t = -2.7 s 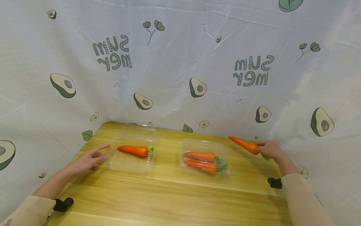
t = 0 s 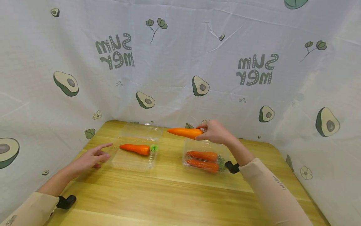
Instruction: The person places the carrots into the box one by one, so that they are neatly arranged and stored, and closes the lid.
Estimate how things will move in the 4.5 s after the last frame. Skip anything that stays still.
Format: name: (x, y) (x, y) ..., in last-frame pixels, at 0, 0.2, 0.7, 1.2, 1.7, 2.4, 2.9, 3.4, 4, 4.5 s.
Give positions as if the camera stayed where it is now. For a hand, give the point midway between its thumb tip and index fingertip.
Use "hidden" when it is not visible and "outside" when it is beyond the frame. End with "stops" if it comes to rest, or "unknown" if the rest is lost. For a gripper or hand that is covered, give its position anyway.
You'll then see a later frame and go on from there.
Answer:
light orange carrot: (188, 133) (183, 134) (170, 138) (158, 142) (147, 150) (137, 155) (133, 159) (132, 159) (131, 161) (131, 162)
right hand: (202, 136) (197, 137) (183, 140) (172, 144) (161, 152) (151, 158) (148, 162) (145, 161) (140, 160) (144, 163)

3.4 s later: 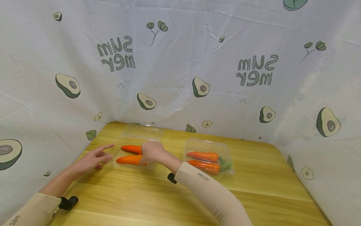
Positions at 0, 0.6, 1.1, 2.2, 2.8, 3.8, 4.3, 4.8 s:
left hand: (118, 152) (118, 152) (118, 152) (121, 134) (124, 132) (127, 133) (125, 132) (124, 131)
right hand: (146, 162) (141, 161) (145, 163) (164, 136) (165, 136) stops

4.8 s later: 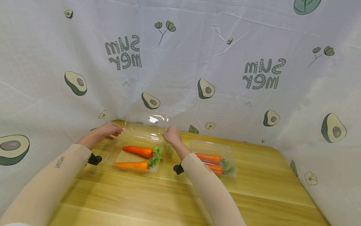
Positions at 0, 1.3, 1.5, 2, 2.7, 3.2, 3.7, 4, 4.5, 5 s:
clear plastic clamshell box: (138, 147) (135, 149) (135, 149) (135, 150) (134, 154) stops
left hand: (128, 130) (121, 124) (120, 124) (117, 128) (116, 139) (115, 150) (114, 155) (113, 163) (114, 167) (115, 167)
right hand: (172, 137) (168, 134) (167, 135) (166, 138) (164, 146) (165, 150) (168, 154) (167, 160) (160, 169) (160, 172)

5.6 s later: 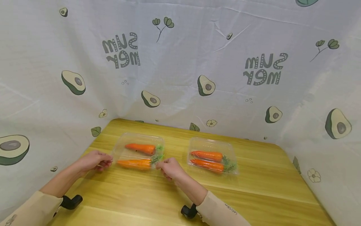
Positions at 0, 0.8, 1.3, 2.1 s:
left hand: (118, 163) (121, 158) stops

